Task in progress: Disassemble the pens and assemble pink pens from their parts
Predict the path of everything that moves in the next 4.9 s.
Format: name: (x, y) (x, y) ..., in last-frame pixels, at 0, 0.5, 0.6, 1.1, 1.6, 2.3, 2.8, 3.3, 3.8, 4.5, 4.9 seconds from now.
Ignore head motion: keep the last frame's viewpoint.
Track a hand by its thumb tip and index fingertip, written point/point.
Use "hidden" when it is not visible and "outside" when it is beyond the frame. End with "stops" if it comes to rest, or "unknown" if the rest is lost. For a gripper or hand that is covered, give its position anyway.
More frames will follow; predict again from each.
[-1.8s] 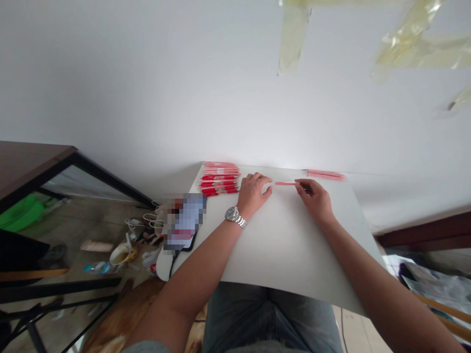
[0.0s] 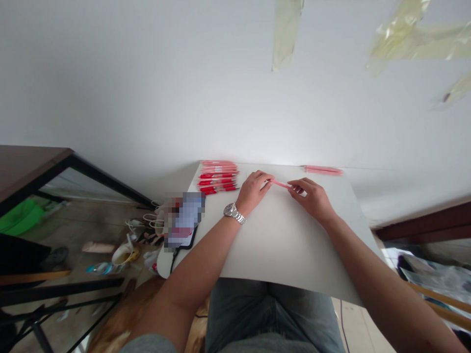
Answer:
left hand: (272, 182)/(274, 180) (268, 180)/(268, 181) (268, 180)/(266, 184) (262, 181)/(261, 186) (248, 173)/(247, 180) (244, 173)/(244, 177) (249, 176)/(247, 179) (250, 176)/(247, 178) (250, 177)/(246, 180) (246, 178)/(242, 182) (248, 178)/(243, 182)
right hand: (291, 189)/(288, 186) (293, 189)/(294, 189) (293, 189)/(293, 188) (292, 188)/(292, 187) (294, 184)/(295, 184) stops

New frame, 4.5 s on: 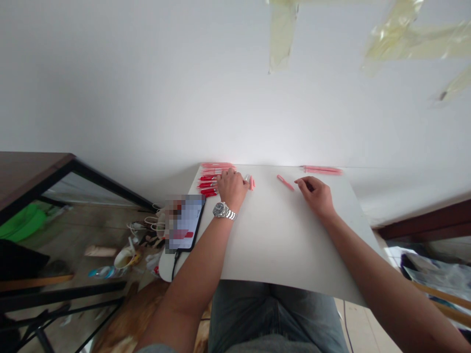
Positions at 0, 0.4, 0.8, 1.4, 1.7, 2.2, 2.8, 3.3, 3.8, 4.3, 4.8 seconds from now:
pink pen clip piece: (252, 183) (252, 183) (252, 183) hidden hidden hidden hidden (269, 181) (270, 182) (271, 182) (275, 180)
left hand: (246, 179)/(242, 183) (248, 179)/(243, 183) (248, 178)/(244, 183) (258, 182)/(258, 180) (258, 185)/(259, 184) (259, 182)/(260, 182) (265, 181)/(267, 182) stops
right hand: (300, 182)/(296, 185) (297, 183)/(296, 185) (290, 187)/(292, 184) (293, 187)/(293, 186) (294, 186)/(295, 184) (294, 184)/(294, 182) (291, 185)/(291, 183) (291, 186)/(290, 184) stops

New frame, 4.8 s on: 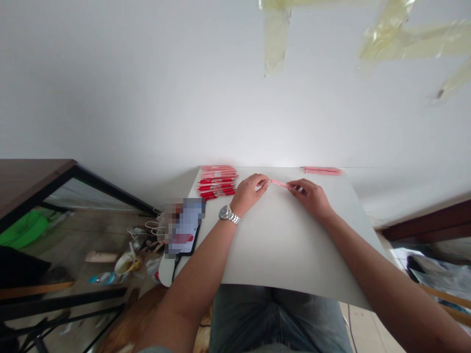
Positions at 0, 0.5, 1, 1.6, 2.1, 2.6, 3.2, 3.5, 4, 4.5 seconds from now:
pink pen barrel: (282, 183) (288, 179) (299, 173) (298, 175) (300, 175) (297, 174) (297, 175) (297, 175) (297, 174) (292, 178)
pink pen clip piece: (274, 181) (283, 173) (298, 165) (300, 169) (302, 169) (296, 167) (296, 168) (296, 168) (297, 167) (289, 173)
left hand: (268, 183)/(269, 182) (257, 177)/(259, 177) (251, 177)/(254, 178) (249, 177)/(252, 179) (249, 177)/(251, 179) (253, 183)/(254, 183) (255, 185)/(254, 185) (254, 184)/(256, 186) (257, 182)/(257, 184) (262, 179)/(262, 180)
right hand: (290, 188)/(287, 186) (294, 184)/(292, 182) (299, 180)/(297, 179) (296, 183)/(298, 181) stops

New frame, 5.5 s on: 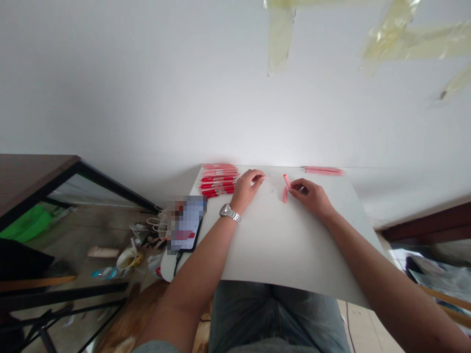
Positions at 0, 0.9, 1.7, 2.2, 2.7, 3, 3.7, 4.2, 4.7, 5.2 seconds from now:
left hand: (264, 177)/(265, 177) (268, 177)/(267, 176) (274, 183)/(275, 181) (274, 183)/(275, 181) (274, 184)/(275, 180) (273, 183)/(275, 180) (273, 186)/(277, 184) (278, 190)/(286, 177) (273, 185)/(278, 176) (257, 183)/(258, 178)

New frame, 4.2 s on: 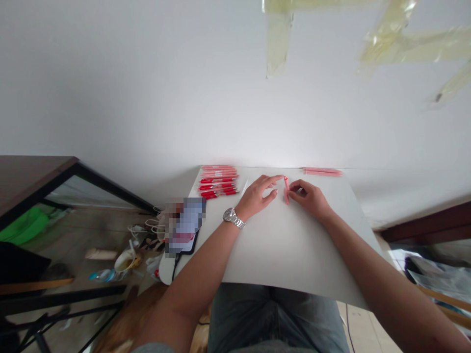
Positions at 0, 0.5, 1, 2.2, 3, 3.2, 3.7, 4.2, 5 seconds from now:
white pen refill: (244, 186) (244, 186) hidden (255, 184) (261, 184) (263, 179) (261, 176) (262, 174) (268, 178)
left hand: (277, 191)/(285, 178) (271, 187)/(277, 177) (256, 184)/(257, 180) (254, 187)/(252, 186) (259, 187)/(259, 186) (262, 183)/(261, 182) (260, 173)/(256, 175) (259, 172)/(255, 174) (271, 180)/(268, 180)

